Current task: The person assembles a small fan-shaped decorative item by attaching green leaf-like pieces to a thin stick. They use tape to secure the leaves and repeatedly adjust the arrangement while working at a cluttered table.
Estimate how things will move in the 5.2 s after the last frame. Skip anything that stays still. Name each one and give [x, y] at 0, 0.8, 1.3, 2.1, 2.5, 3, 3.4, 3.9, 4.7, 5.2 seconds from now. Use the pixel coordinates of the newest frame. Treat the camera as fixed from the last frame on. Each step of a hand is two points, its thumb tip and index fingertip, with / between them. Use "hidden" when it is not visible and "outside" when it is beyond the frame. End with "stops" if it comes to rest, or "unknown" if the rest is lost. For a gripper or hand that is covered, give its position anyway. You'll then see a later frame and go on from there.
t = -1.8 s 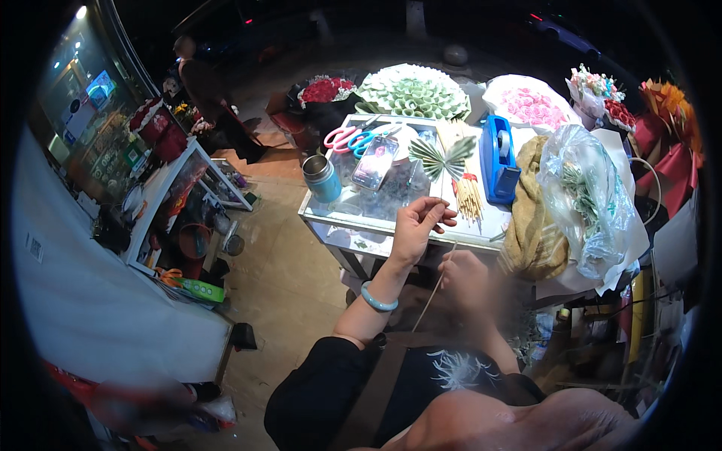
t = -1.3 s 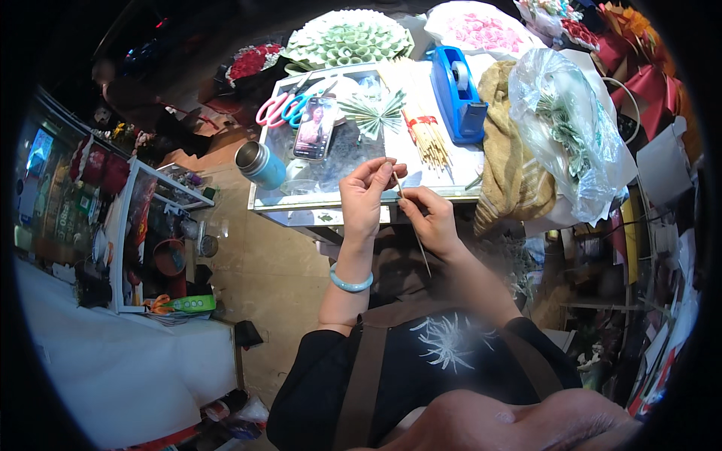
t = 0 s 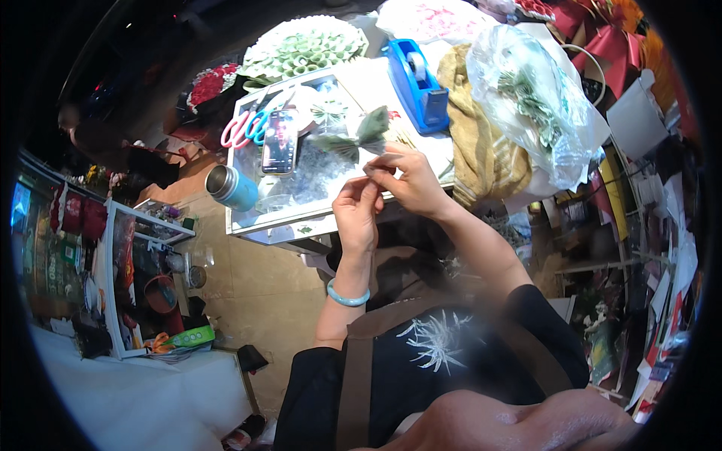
green pleated paper fan: [354, 140] [367, 138] [367, 142] [340, 132] [363, 130] [383, 138] [373, 136] [414, 142] [416, 146] [399, 133]
thin bamboo stick: [376, 231] [379, 245] [385, 252] [384, 242] [387, 251] [378, 216] [385, 203] [386, 203] [394, 206] [389, 198]
left hand: [371, 180]/[375, 177] [364, 183]/[370, 179] [374, 193]/[378, 185] [361, 188]/[364, 175] [371, 192]/[376, 176] [373, 192]/[382, 181] [384, 195]/[371, 173] [382, 195]/[382, 191] [392, 204]/[401, 206] [392, 200]/[394, 198]
right hand: [373, 172]/[372, 167] [394, 150]/[395, 148] [429, 70]/[430, 58] [436, 144]/[435, 143] [382, 187]/[383, 191] [386, 191]/[389, 190] [394, 194]/[386, 186] [394, 193]/[390, 189] [403, 199]/[396, 194] [401, 191]/[394, 191]

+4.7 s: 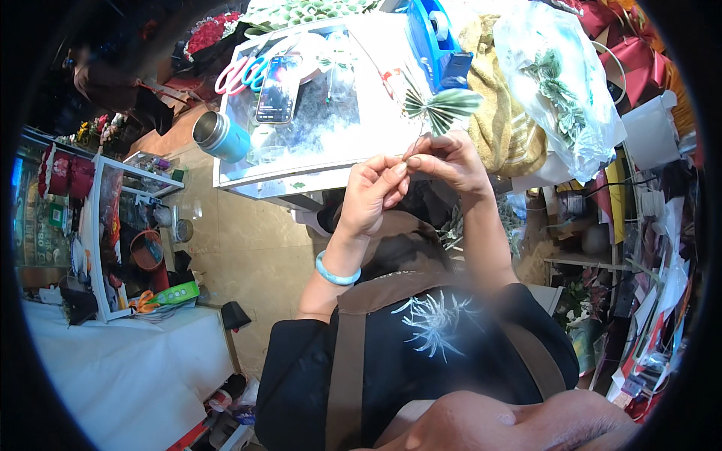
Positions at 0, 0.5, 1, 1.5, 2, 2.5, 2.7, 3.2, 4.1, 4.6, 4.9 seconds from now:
green pleated paper fan: [434, 107] [416, 90] [455, 103] [416, 104] [434, 109] [412, 133] [411, 141] [419, 121] [449, 149] [453, 153] [474, 176]
thin bamboo stick: [402, 169] [397, 159] [401, 158] [395, 163] [386, 198] [379, 207] [377, 208] hidden hidden [343, 245] [338, 250]
left hand: [400, 166]/[409, 170] [401, 162]/[402, 160] [403, 162]/[401, 157] [393, 166]/[394, 158] [381, 160]/[384, 157] [381, 166]/[393, 167] [388, 170]/[394, 169] [404, 178]/[402, 167] [430, 208]/[436, 221] [414, 193]/[413, 190] [425, 201]/[425, 204]
right hand: [413, 163]/[406, 156] [411, 153]/[404, 152] [413, 148]/[410, 149] [403, 157]/[405, 158] [405, 157]/[406, 159] [392, 168]/[391, 164] [397, 168]/[395, 162] [410, 169]/[408, 164] [427, 202]/[422, 197] [423, 188]/[423, 186] [427, 196]/[424, 192]

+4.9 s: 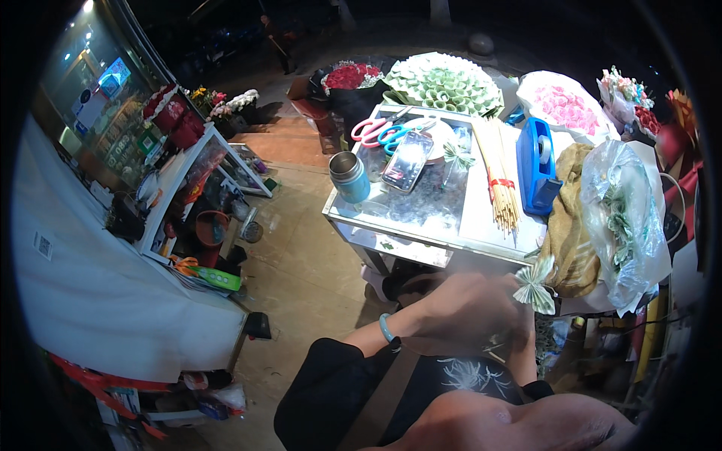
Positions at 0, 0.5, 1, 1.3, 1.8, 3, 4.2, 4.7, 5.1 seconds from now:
green pleated paper fan: [534, 284] [528, 265] [533, 265] [537, 289] [528, 260] [534, 268] [508, 258] [512, 253] [448, 198]
thin bamboo stick: [403, 308] [392, 312] hidden hidden hidden [401, 312] hidden [469, 302] [435, 259]
left hand: [490, 293]/[488, 296] [484, 287]/[483, 290] [488, 283]/[488, 289] [485, 297]/[484, 308] [494, 291]/[492, 299] [497, 286]/[497, 284] [458, 295]/[468, 296] [473, 293]/[479, 295] [433, 253]/[444, 249]
right hand: [492, 290]/[491, 286] [491, 285]/[491, 284] [495, 282]/[496, 285] [494, 297]/[494, 292] [499, 288]/[498, 285] [499, 283]/[498, 280] [464, 289]/[461, 286] [477, 288]/[480, 293] [475, 276]/[467, 268]

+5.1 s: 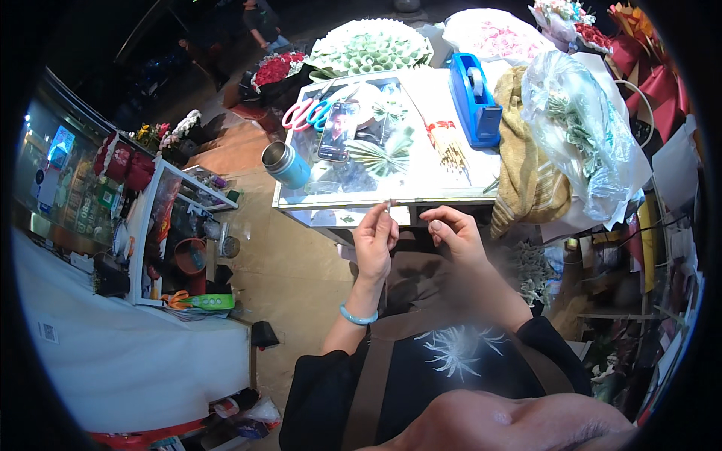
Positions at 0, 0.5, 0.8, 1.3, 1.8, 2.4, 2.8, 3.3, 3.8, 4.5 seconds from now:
green pleated paper fan: [382, 156] [332, 152] [334, 155] [328, 169] [378, 134] [368, 139] [356, 133] [338, 128] [558, 66] hidden
thin bamboo stick: [387, 220] [388, 217] [393, 212] [393, 213] [421, 219] [420, 242] [408, 230] [388, 212] [511, 186] [482, 190]
left hand: [383, 214]/[394, 208] [366, 195]/[370, 185] [374, 192]/[369, 180] [368, 188]/[364, 189] [381, 190]/[393, 187] [391, 204]/[396, 198] [378, 194]/[387, 185] [364, 189]/[369, 170] [347, 202]/[340, 196] [327, 210]/[317, 208]
right hand: [433, 226]/[424, 220] [402, 239]/[391, 247] [405, 236]/[397, 243] [409, 231]/[403, 230] [431, 238]/[420, 248] [426, 247]/[418, 263] [416, 236]/[409, 253] [400, 226]/[389, 242] [497, 222]/[477, 250] [503, 186]/[467, 191]

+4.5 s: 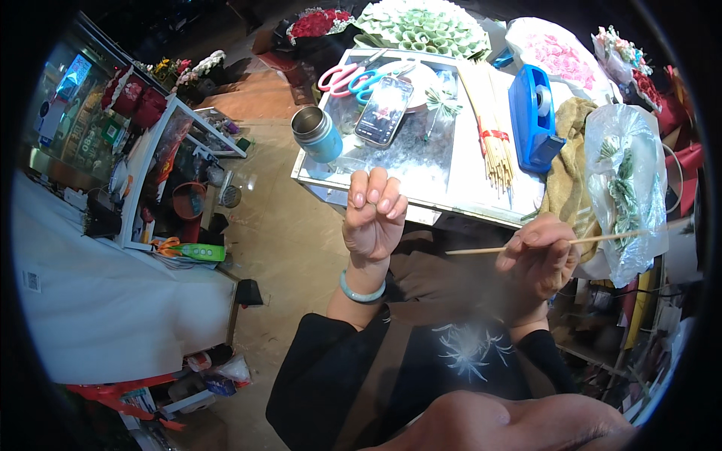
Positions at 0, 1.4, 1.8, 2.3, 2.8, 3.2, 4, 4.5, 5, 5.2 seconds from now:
green pleated paper fan: hidden [622, 396] [614, 401] [595, 407] [595, 413] [594, 406] [616, 381] [657, 302] [662, 311] [657, 335]
thin bamboo stick: [547, 244] [508, 278] [509, 279] [496, 284] [495, 287] [501, 290] [517, 259] [537, 231] [542, 241] [539, 262]
left hand: [370, 213]/[356, 205] [409, 196]/[393, 192] [414, 194]/[398, 190] [408, 187]/[397, 182] [402, 185]/[400, 180] [403, 185]/[401, 179] [412, 187]/[408, 179] [425, 197]/[409, 189] [427, 209]/[414, 196] [406, 208]/[401, 197]
right hand: [569, 249]/[531, 238] [481, 266]/[467, 241] [484, 266]/[472, 243] [463, 264]/[456, 244] [465, 267]/[457, 248] [473, 269]/[465, 249] [505, 257]/[489, 229] [539, 230]/[511, 210] [544, 241]/[516, 221] [540, 263]/[514, 240]

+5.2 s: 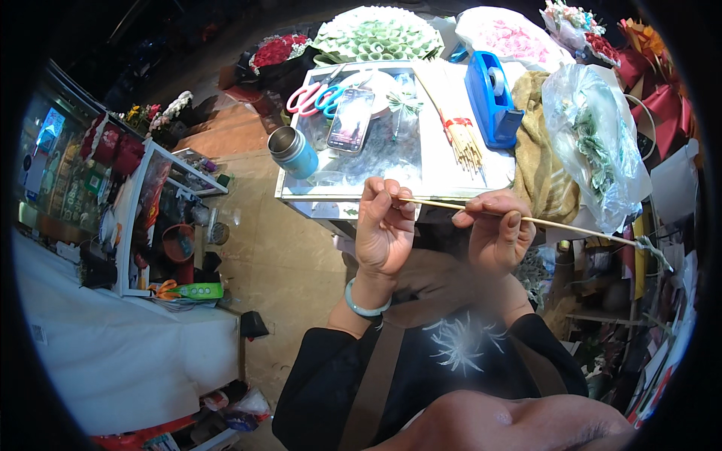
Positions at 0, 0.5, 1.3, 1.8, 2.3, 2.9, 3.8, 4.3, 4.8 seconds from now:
green pleated paper fan: [654, 251] [675, 250] [636, 261] [533, 279] hidden hidden hidden hidden hidden
thin bamboo stick: [516, 218] [551, 256] [562, 274] [505, 287] hidden hidden hidden hidden hidden
thin bamboo stick: hidden hidden hidden hidden hidden hidden [571, 235] [383, 224] [384, 233]
left hand: [383, 198]/[377, 189] [462, 255]/[469, 231] [456, 273]/[459, 266] [450, 273]/[454, 262] [449, 273]/[453, 262] [449, 267]/[451, 255] [439, 236]/[434, 222] [391, 218]/[399, 206] [390, 205]/[393, 194]
right hand: [517, 218]/[487, 203] [508, 253]/[491, 249] [600, 266]/[594, 260] [518, 282]/[520, 280] [513, 290]/[513, 292] [473, 168]/[475, 157] [610, 260]/[605, 258] [399, 132]/[408, 137] [407, 126]/[413, 126]

